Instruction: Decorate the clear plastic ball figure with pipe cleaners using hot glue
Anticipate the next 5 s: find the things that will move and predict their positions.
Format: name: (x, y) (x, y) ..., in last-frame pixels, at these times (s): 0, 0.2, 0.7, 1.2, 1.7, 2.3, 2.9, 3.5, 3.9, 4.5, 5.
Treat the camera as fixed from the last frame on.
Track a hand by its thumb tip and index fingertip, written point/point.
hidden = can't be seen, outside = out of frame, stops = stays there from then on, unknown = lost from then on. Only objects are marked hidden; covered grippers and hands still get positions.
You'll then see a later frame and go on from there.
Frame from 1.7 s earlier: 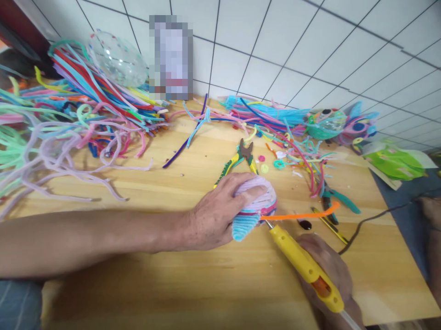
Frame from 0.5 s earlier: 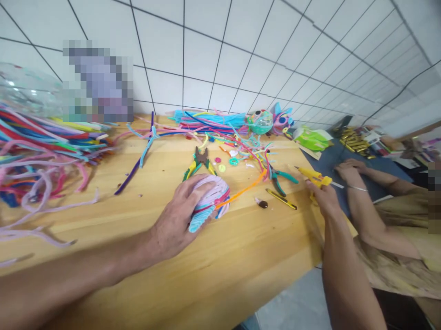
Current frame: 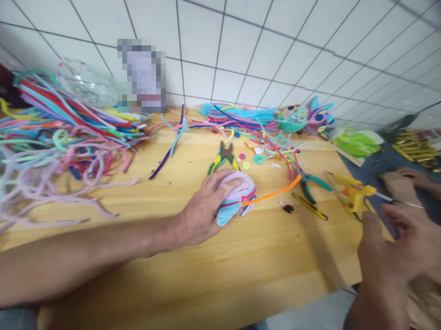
orange pipe cleaner: (274, 193) (273, 194) (249, 202) (253, 200) (248, 197) stops
right hand: (356, 213)/(360, 198) (277, 221)/(273, 223) (262, 202)/(245, 206) (256, 200)/(245, 204) (255, 201)/(243, 203) (256, 202)/(242, 203) (255, 206)/(240, 205) (253, 208)/(242, 204) (252, 208)/(240, 204) (258, 202)/(243, 204) (257, 203)/(243, 203)

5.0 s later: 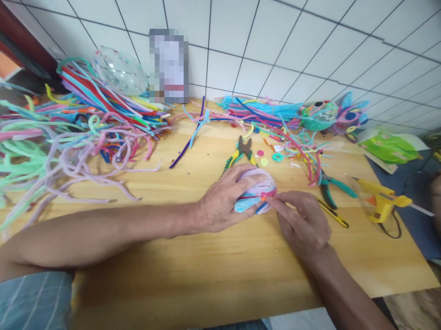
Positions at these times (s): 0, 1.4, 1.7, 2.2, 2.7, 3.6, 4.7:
ball figure wrapped in lilac pipe cleaners: (256, 190) (261, 186) (279, 187) (259, 191) (261, 205) (265, 205) (261, 204)
orange pipe cleaner: (267, 196) (271, 188) (278, 186) (274, 190) (254, 203) (297, 196) (291, 193)
left hand: (259, 206)/(272, 180) (262, 191)/(272, 161) (274, 227)/(286, 162) (263, 193)/(261, 171) (271, 191)/(267, 178) (269, 215)/(268, 190) (262, 213)/(265, 188)
right hand: (279, 202)/(265, 200) (260, 205)/(277, 187) (277, 205)/(301, 186) (258, 211)/(280, 192) (263, 220)/(270, 198) (297, 212)/(300, 213) (308, 193)/(299, 195)

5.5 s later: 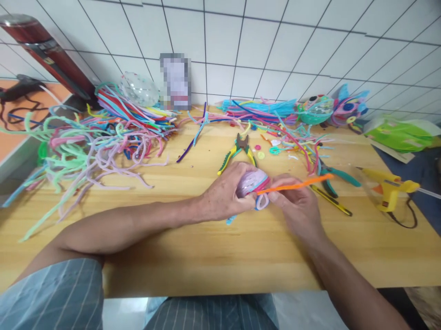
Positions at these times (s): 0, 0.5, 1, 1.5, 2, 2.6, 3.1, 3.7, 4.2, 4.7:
teal-handled needle-nose pliers: (329, 173) (329, 173) (329, 173) (329, 173) (329, 173) (329, 173) (329, 173) (328, 171) (412, 188) (372, 172)
orange pipe cleaner: (296, 185) (301, 250) (308, 200) (309, 197) (294, 179) (290, 177) (293, 179) (293, 171) (288, 172) (291, 169)
left hand: (255, 197)/(259, 175) (254, 198)/(261, 176) (254, 200)/(261, 178) (257, 199)/(261, 178) (256, 195)/(260, 175) (253, 188)/(256, 175) (254, 189)/(256, 175) (252, 186)/(255, 172) stops
right hand: (266, 192)/(270, 190) (265, 207)/(264, 209) (267, 194)/(269, 199) (266, 193)/(267, 198) (277, 181)/(281, 189) (394, 199)/(400, 213) (331, 199)/(342, 189) (323, 176)/(330, 170) (414, 191)/(359, 181) (358, 183)/(357, 180)

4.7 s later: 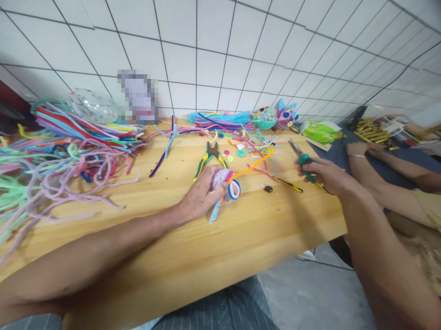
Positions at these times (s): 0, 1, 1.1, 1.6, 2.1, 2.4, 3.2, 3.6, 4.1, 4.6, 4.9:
teal-handled needle-nose pliers: (303, 160) (284, 194) (301, 185) (273, 217) (281, 207) (283, 192) (263, 200) (243, 191) (238, 189) stops
orange pipe cleaner: (252, 166) (256, 167) (253, 165) (257, 168) (255, 167) (257, 166) (260, 167) (262, 171) (271, 179) stops
left hand: (225, 184)/(225, 173) (225, 184)/(225, 173) (225, 184)/(225, 172) (226, 185)/(226, 172) (226, 184)/(227, 171) (226, 183)/(227, 172) (227, 185)/(227, 172) (228, 189)/(228, 174) (229, 192)/(232, 175) (230, 195)/(232, 175) (231, 195)/(233, 175)
right hand: (299, 170)/(298, 167) (304, 201)/(282, 187) (310, 206)/(285, 190) (294, 227)/(275, 215) (301, 226)/(274, 209) (296, 207)/(280, 193) (268, 211)/(266, 199) (252, 205)/(250, 188) (249, 202)/(248, 188) stops

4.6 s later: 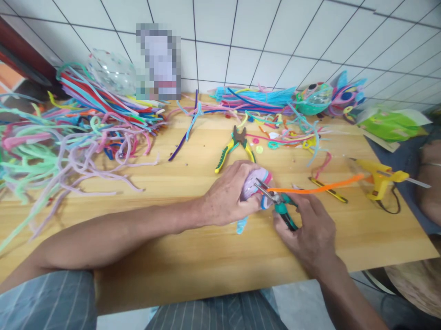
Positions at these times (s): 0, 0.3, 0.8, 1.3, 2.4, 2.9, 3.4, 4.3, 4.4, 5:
teal-handled needle-nose pliers: (280, 203) (280, 203) (278, 205) (279, 207) (308, 158) stops
orange pipe cleaner: (319, 190) (323, 188) (322, 199) (326, 228) (308, 143) stops
left hand: (258, 198)/(265, 174) (260, 199)/(266, 174) (262, 203)/(269, 176) (260, 200)/(267, 175) (259, 194)/(263, 174) (259, 194)/(261, 171) (259, 194)/(260, 172) (257, 198)/(254, 173) stops
right hand: (278, 208)/(283, 195) (280, 209)/(285, 196) (278, 212)/(280, 197) (278, 209)/(275, 199) (309, 159)/(306, 153) unknown

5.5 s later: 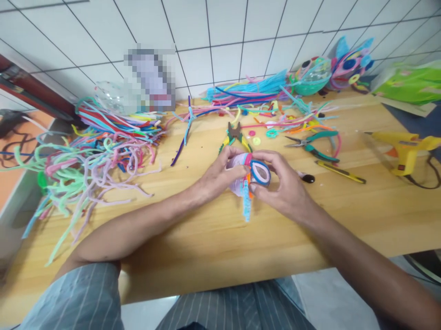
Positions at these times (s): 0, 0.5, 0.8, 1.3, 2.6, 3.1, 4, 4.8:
teal-handled needle-nose pliers: (309, 141) (309, 141) (309, 141) (309, 141) (309, 141) (309, 141) (309, 141) (321, 140)
left hand: (248, 169)/(243, 159) (248, 176)/(246, 155) (252, 178)/(249, 154) (251, 176)/(249, 156) (260, 189)/(253, 158) (259, 189)/(254, 161) (257, 192)/(251, 160) (258, 188)/(246, 156)
right hand: (251, 185)/(250, 158) (250, 184)/(251, 158) (251, 185)/(255, 158) (249, 187)/(256, 159) (261, 181)/(258, 179) (260, 181)/(258, 187) (336, 152)/(343, 146) (320, 147)/(320, 138)

